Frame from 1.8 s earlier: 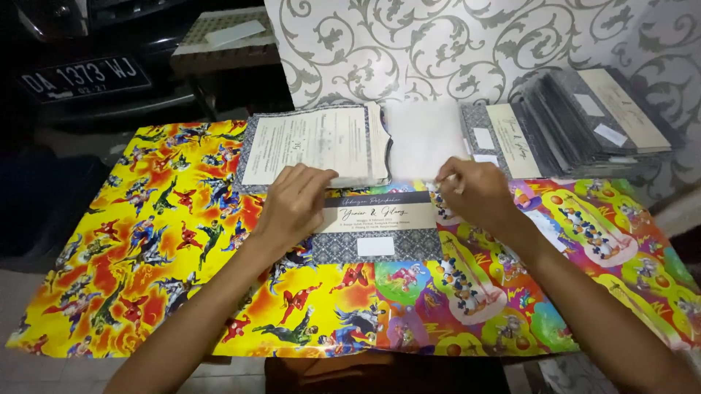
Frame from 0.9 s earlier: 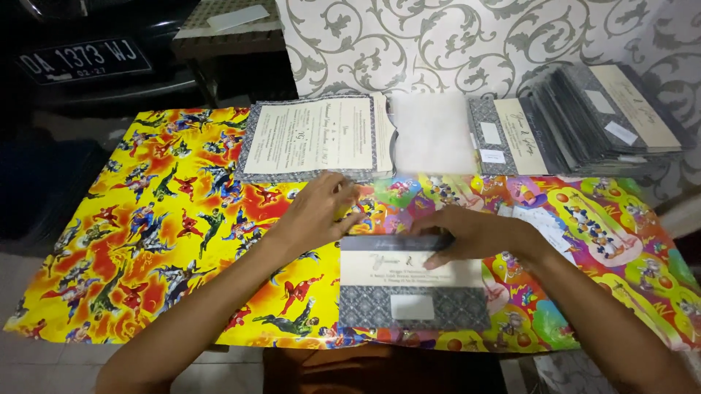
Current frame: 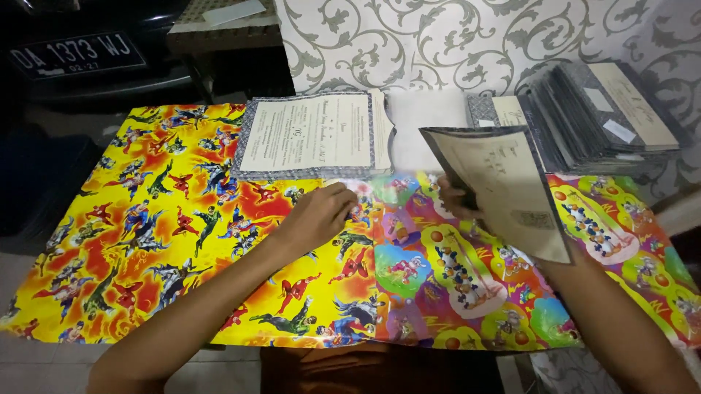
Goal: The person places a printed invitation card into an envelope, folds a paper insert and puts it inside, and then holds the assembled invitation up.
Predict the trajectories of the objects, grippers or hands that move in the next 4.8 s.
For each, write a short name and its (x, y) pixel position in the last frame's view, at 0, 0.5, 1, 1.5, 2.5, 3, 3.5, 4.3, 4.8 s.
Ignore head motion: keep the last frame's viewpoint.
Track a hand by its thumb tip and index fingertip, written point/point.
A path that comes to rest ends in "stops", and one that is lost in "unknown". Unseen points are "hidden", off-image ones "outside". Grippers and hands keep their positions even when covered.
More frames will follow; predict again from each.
folded navy and cream invitation card: (498, 193) (456, 175) (467, 176) (473, 174) stops
clear plastic sleeve: (386, 153) (384, 153) (384, 154) (385, 153) (382, 143) (382, 142) (379, 139) (383, 149) (382, 153)
left hand: (350, 207)/(355, 204) (353, 211)/(356, 207) (354, 215)/(356, 208) (359, 215)/(357, 208) (356, 193)/(343, 189) (354, 201)/(339, 167) (348, 198)/(336, 159) (348, 220)/(355, 177) (352, 223)/(363, 212)
right hand: (435, 200)/(425, 204) (477, 137)/(475, 162) (499, 169)/(511, 141) (401, 199)/(413, 211) (412, 197)/(420, 178) (420, 187)/(422, 171) (423, 195)/(423, 170) (422, 205)/(413, 162) (417, 214)/(408, 173)

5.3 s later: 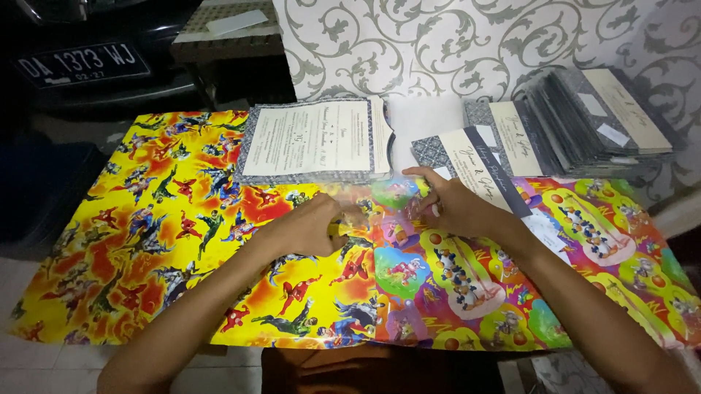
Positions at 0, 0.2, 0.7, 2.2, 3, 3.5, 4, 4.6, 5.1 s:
left hand: (347, 248)/(344, 236) (352, 241)/(361, 225) (370, 226)/(345, 231) (351, 186)/(356, 187) (349, 184)/(346, 179) (342, 185)/(334, 175) (344, 190)/(338, 184) (345, 193)/(336, 188) (356, 195)/(355, 178)
right hand: (417, 221)/(402, 179) (421, 228)/(405, 177) (416, 219)/(408, 175) (412, 202)/(408, 193) (412, 201)/(410, 196) (418, 193)/(413, 187) (418, 188)/(417, 181) (417, 181)/(423, 184) (417, 179)/(424, 183)

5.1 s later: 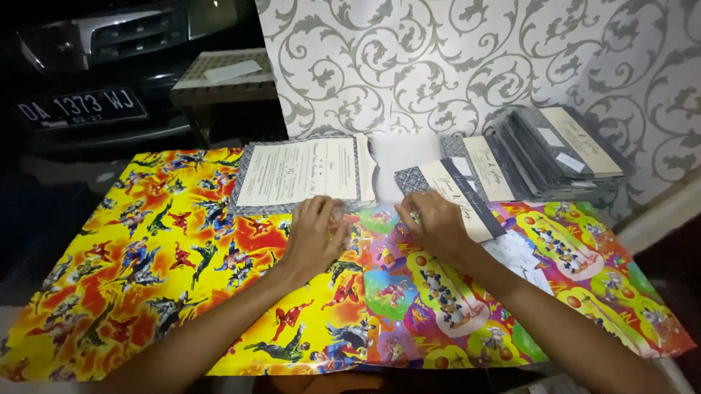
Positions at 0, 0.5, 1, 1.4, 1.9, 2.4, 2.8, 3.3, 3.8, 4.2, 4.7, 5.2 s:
folded navy and cream invitation card: (449, 204) (449, 204) (449, 204) (445, 206) (443, 206) (441, 205) (442, 205) (441, 205) (441, 205) (444, 188) (436, 221) (432, 228)
left hand: (345, 223)/(343, 208) (356, 221)/(340, 173) (358, 232)/(359, 202) (359, 244)/(361, 229) (358, 243)/(360, 234) (359, 243)/(359, 237) (356, 244)/(359, 237) (352, 241)/(356, 236) (352, 239)/(355, 234) (352, 235)/(354, 233) (355, 242)/(355, 238) (354, 245)/(354, 240)
right hand: (401, 206)/(407, 210) (384, 215)/(389, 178) (402, 196)/(413, 160) (439, 196)/(464, 173) (441, 193)/(467, 177) (446, 194)/(465, 180) (448, 193)/(466, 180) (448, 192)/(467, 179) (459, 182)/(470, 179) (455, 176)/(448, 174) (429, 188)/(424, 198) (422, 193)/(419, 204)

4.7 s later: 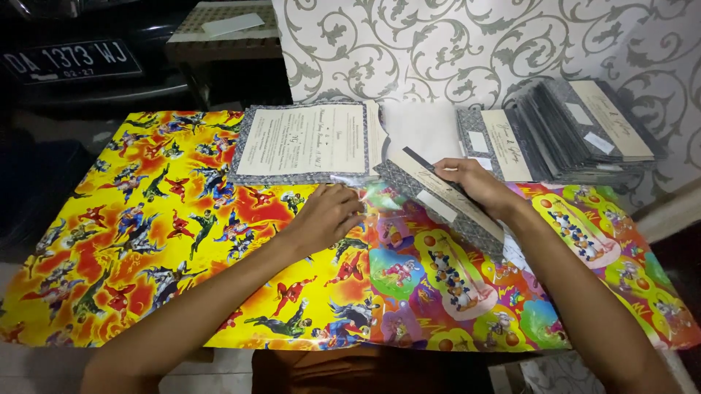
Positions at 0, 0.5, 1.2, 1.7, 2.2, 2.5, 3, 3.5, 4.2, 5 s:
folded navy and cream invitation card: (449, 199) (444, 205) (449, 255) (429, 257) (429, 270) (431, 270) (426, 266) (422, 265) (417, 265) (397, 260)
left hand: (362, 217)/(362, 213) (361, 220)/(361, 215) (359, 209)/(361, 207) (362, 210)/(363, 206) (360, 213)/(363, 208) (360, 213)/(363, 209) (360, 210)/(362, 209) (356, 209)/(361, 206) (348, 207)/(360, 202) (342, 211)/(352, 205)
right hand: (444, 163)/(438, 174) (436, 168)/(431, 180) (422, 217)/(412, 216) (414, 212)/(421, 207) (414, 210)/(426, 203) (424, 213)/(431, 205) (423, 222)/(417, 221) (429, 221)/(420, 220) (426, 219)/(419, 217) (418, 224)/(417, 219)

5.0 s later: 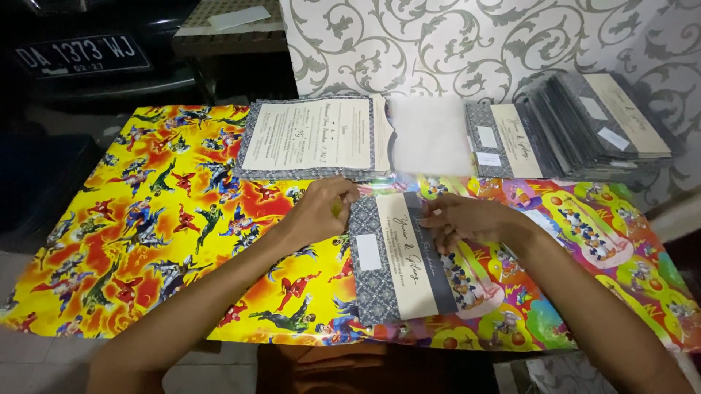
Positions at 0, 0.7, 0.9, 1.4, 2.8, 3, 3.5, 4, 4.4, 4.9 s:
folded navy and cream invitation card: (401, 256) (397, 257) (398, 259) (399, 255) (397, 248) (396, 245) (393, 239) (394, 245) (394, 246) (399, 249)
left hand: (346, 206)/(357, 201) (341, 197)/(344, 204) (340, 200)/(345, 205) (342, 196)/(344, 204) (342, 210)/(346, 207) (344, 215)/(347, 211) (341, 222)/(344, 219) (350, 185)/(350, 191) (355, 190)/(351, 174) (349, 192)/(344, 174)

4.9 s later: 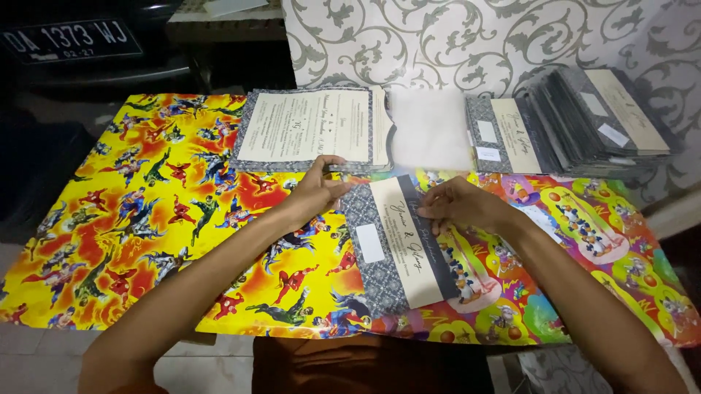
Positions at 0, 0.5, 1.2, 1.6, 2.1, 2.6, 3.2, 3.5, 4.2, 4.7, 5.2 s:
folded navy and cream invitation card: (398, 243) (389, 226) (388, 225) (389, 222) (387, 222) (388, 213) (393, 210) (392, 211) (393, 211) (392, 215) (388, 218)
left hand: (348, 185)/(343, 167) (355, 191)/(345, 166) (356, 191)/(342, 167) (357, 194)/(345, 163) (356, 194)/(341, 163) (343, 201)/(340, 157) (352, 207)/(341, 156) (346, 198)/(342, 159) (350, 206)/(344, 158) (337, 214)/(343, 159) (338, 201)/(341, 154)

